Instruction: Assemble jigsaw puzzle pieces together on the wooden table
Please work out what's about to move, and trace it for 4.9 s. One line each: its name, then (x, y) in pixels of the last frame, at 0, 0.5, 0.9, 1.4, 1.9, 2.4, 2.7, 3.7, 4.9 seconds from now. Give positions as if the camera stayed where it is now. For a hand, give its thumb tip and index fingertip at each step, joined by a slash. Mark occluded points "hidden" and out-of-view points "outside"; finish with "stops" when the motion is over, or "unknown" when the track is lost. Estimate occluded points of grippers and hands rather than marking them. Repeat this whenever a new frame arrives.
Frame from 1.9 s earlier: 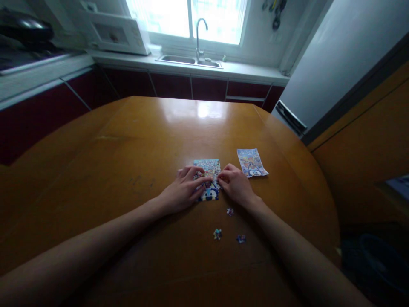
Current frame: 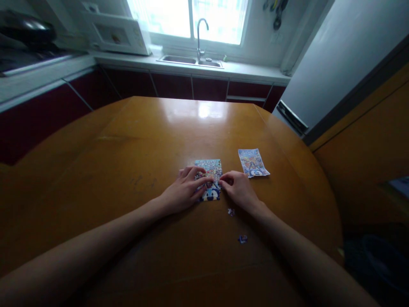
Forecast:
small pink and white puzzle piece: (231, 212) (231, 212) (231, 212) (231, 212) (231, 212) (231, 212) (231, 211) (221, 191) (223, 192)
left hand: (207, 188)/(214, 181) (207, 188)/(214, 181) (207, 188)/(214, 180) (206, 188)/(215, 180) (206, 188)/(215, 180) (206, 186)/(213, 177) (206, 187)/(212, 177) (207, 199)/(217, 195) (207, 197)/(217, 193)
right hand: (220, 181)/(218, 182) (221, 182)/(219, 183) (230, 179)/(223, 181) (231, 177)/(223, 182) (247, 175)/(238, 178) (241, 200)/(233, 203) (237, 210)/(233, 211) (222, 191)/(220, 192) (236, 222)/(231, 225)

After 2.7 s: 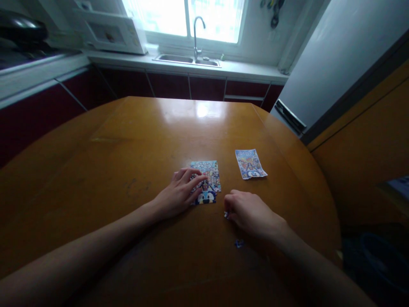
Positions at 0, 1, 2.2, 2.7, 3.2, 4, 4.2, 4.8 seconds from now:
small pink and white puzzle piece: (227, 214) (217, 194) (219, 195) hidden hidden hidden hidden hidden
small dark purple puzzle piece: (239, 243) (239, 243) hidden (216, 198) (217, 198) (218, 199) (218, 199) hidden
left hand: (201, 189)/(208, 179) (203, 202)/(213, 198) (203, 201)/(213, 195) (204, 201)/(212, 197) (204, 201)/(212, 197) (204, 201)/(213, 197) (204, 202)/(213, 197) (200, 184)/(202, 169)
right hand: (233, 213)/(230, 214) (218, 193)/(217, 195) (233, 226)/(228, 229) (219, 198)/(213, 202) (220, 196)/(217, 199) (219, 190)/(221, 187) (218, 196)/(221, 192) (239, 166)/(235, 166)

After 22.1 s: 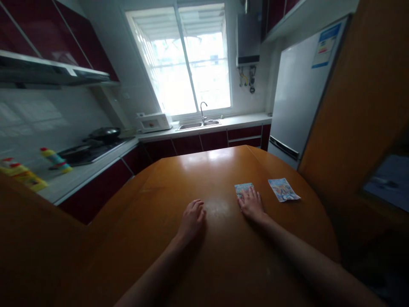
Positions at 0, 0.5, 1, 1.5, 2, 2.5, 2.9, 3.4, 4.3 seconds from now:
colorful cartoon jigsaw puzzle: (246, 194) (198, 220) (199, 223) (192, 222) (193, 222) (192, 224) (193, 223) (193, 223) (199, 219)
left hand: (203, 209)/(205, 204) (196, 211)/(196, 201) (198, 214)/(196, 210) (199, 200)/(200, 203) (199, 200)/(199, 205) (201, 204)/(201, 204) (195, 208)/(196, 203) (191, 224)/(194, 213) (201, 224)/(203, 204)
right hand: (239, 199)/(243, 191) (205, 208)/(202, 200) (203, 207)/(201, 206) (201, 199)/(202, 204) (200, 203)/(203, 207) (200, 205)/(202, 206) (201, 204)/(202, 209) (202, 202)/(201, 203) (209, 203)/(203, 200)

